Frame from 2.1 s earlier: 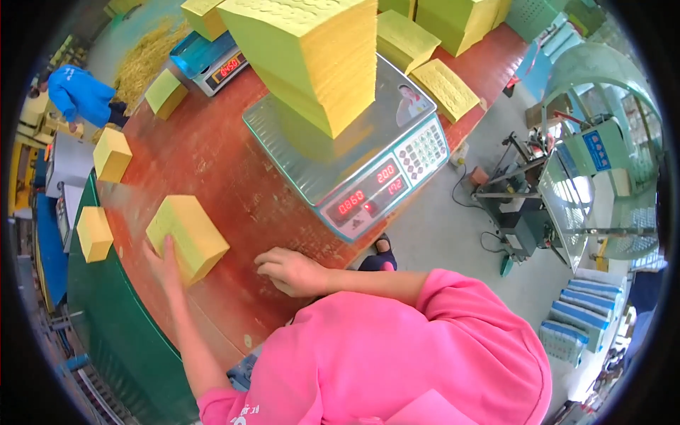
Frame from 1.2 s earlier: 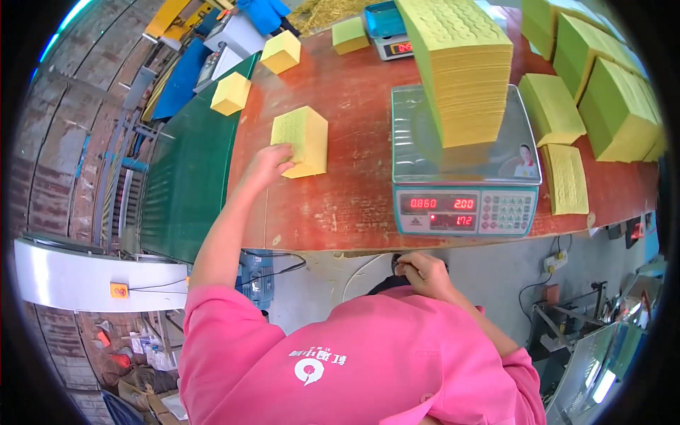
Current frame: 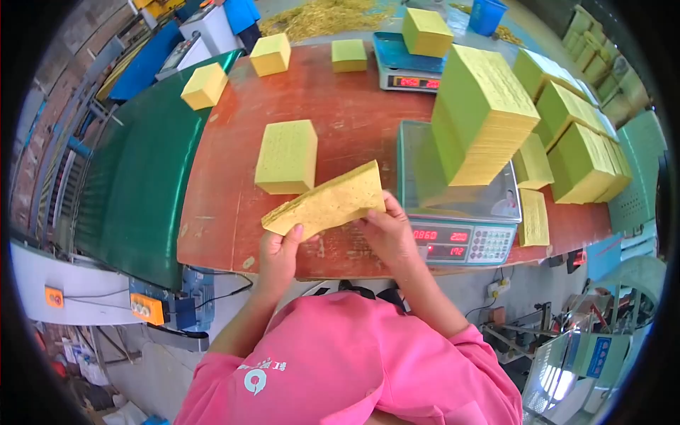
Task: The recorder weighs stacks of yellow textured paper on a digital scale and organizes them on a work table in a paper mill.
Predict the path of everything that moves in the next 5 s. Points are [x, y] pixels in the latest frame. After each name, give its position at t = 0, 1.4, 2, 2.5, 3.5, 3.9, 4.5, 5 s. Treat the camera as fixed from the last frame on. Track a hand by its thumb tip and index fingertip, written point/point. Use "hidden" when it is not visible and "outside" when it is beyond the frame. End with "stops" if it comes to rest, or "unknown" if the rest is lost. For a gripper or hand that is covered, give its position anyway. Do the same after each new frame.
thin sheaf of yellow paper: [327, 202] [484, 80] [484, 79] hidden hidden hidden hidden hidden
left hand: [299, 226]/[306, 212] [449, 42]/[447, 41] [437, 41]/[432, 34] [309, 225]/[313, 223] [293, 196]/[289, 186] [277, 183]/[279, 163] [275, 179]/[273, 171] [281, 182]/[278, 169]
right hand: [369, 210]/[366, 189] [526, 92]/[518, 84] [531, 100]/[528, 92] [503, 242]/[497, 237] [494, 247]/[487, 243] [461, 256]/[455, 251] [434, 259]/[428, 254] [360, 267]/[350, 267]

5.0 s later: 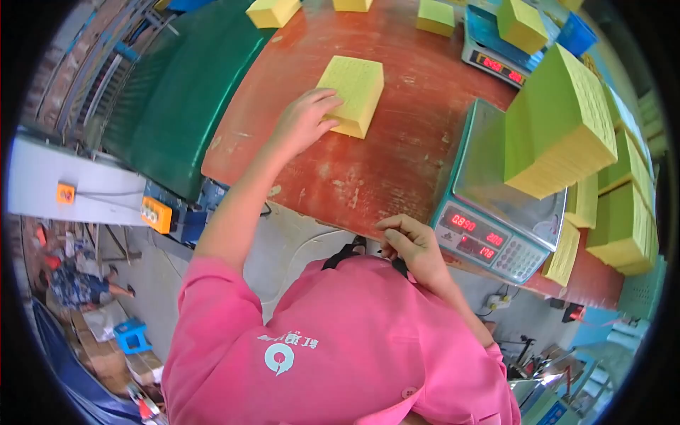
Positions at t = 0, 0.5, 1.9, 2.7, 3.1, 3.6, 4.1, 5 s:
tall stack of yellow paper: [558, 125] [558, 125] [558, 125] [558, 125] [558, 125] [558, 125] [558, 125] [548, 178]
thin sheaf of yellow paper: hidden [348, 82] [594, 84] [582, 90] [587, 102] hidden hidden hidden
left hand: [336, 117]/[337, 102] [333, 108]/[336, 103] [575, 52]/[565, 58] [563, 56]/[542, 45] [537, 67]/[511, 49] [353, 198]/[343, 176] [383, 165]/[360, 145] [569, 122]/[556, 136]
right hand: [392, 232]/[382, 228] [400, 237]/[391, 234] [617, 114]/[621, 95] [604, 114]/[605, 104] [623, 164]/[617, 148] [494, 272]/[489, 267] [552, 252]/[548, 248] [562, 227]/[558, 214]

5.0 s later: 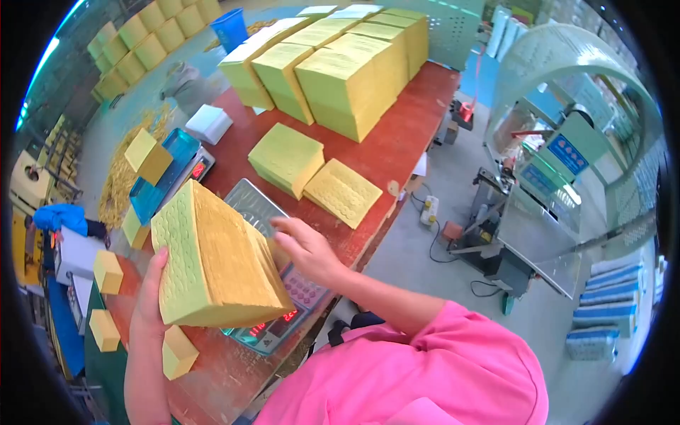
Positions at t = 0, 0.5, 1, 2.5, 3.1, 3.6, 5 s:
tall stack of yellow paper: [218, 260] [264, 245] [416, 111] [438, 50] stops
short stack of yellow paper: [104, 330] [104, 330] [104, 330] [104, 330] [104, 330] [104, 330] [126, 342]
left hand: [157, 251]/[183, 244] [193, 236]/[222, 228] [398, 98]/[402, 110] [393, 108]/[390, 112] outside/[253, 418] outside [121, 338]/[124, 335]
right hand: [275, 238]/[270, 228] [319, 255]/[303, 263] [434, 131]/[421, 140] [416, 180]/[406, 180] [295, 392]/[292, 398] [251, 408]/[248, 409] [230, 398]/[221, 396]

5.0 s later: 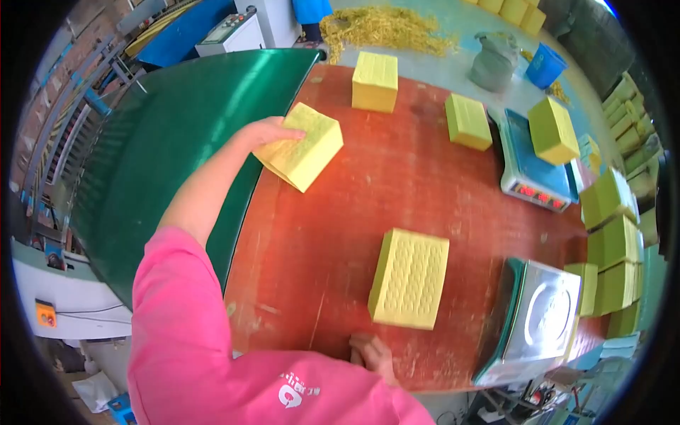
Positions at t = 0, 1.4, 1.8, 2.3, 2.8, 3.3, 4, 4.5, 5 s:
short stack of yellow paper: [300, 147] [389, 399] [562, 326] stops
left hand: [304, 137]/[305, 136] [365, 397]/[366, 375] [553, 330]/[555, 310] [486, 367]/[485, 361] [312, 272]/[314, 262] [416, 189]/[410, 153] [376, 238]/[379, 231] [385, 327]/[374, 294] [373, 302]/[370, 276]
right hand: [355, 352]/[352, 343] [427, 422]/[423, 400] [570, 369]/[589, 344] [565, 345]/[580, 326] [416, 355]/[415, 347] [416, 355]/[421, 339] [420, 346]/[431, 331] [427, 291]/[441, 261] [402, 241]/[416, 223]

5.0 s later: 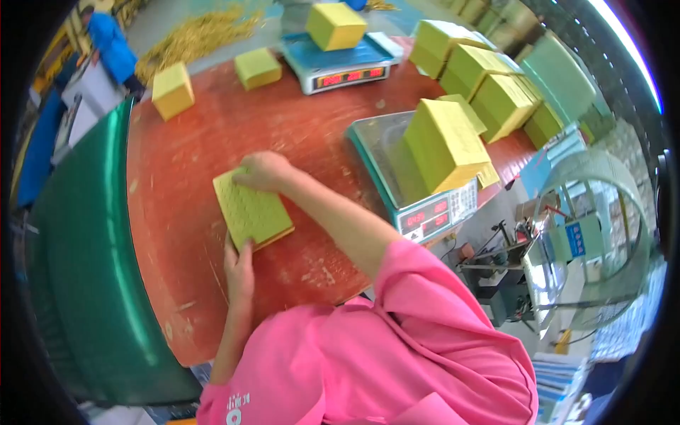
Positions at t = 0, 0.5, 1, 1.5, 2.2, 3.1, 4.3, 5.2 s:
short stack of yellow paper: [253, 208] [300, 293] [311, 303] [321, 302] [477, 109] [454, 112] [449, 100] [449, 100]
left hand: [249, 239]/[238, 223] [251, 298]/[239, 282] [306, 334]/[302, 312] [308, 328]/[305, 310] [475, 87]/[447, 94] [435, 94]/[418, 94] [323, 305]/[323, 288] [390, 303]/[392, 297]
right hand: [241, 179]/[248, 161] [333, 290]/[332, 246] [337, 292]/[324, 270] [376, 290]/[361, 267] [484, 108]/[469, 108] [476, 117]/[459, 109] [481, 224]/[474, 224] [455, 278]/[448, 280]

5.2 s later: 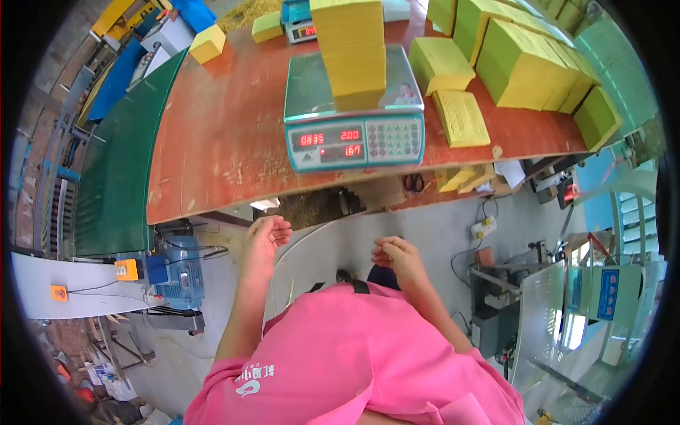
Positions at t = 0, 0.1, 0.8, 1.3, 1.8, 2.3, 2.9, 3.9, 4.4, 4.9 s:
short stack of yellow paper: [207, 45] [207, 45] [207, 45] [207, 45] [210, 48] [219, 57] [239, 148] [228, 148] stops
left hand: [268, 220]/[279, 219] [292, 201]/[303, 202] [267, 121]/[278, 123] [181, 99]/[187, 103] [208, 26]/[196, 27] [227, 49]/[215, 38] [254, 160]/[248, 119] [210, 171]/[208, 156] [205, 159]/[209, 151] [198, 170]/[200, 161]
right hand: [387, 245]/[378, 243] [392, 235]/[383, 233] [340, 211]/[324, 205] [257, 174]/[249, 159] [266, 183]/[260, 168] [259, 185]/[254, 166] [269, 203]/[261, 191] [331, 235]/[326, 234] [304, 234]/[302, 230] [238, 137]/[241, 139]

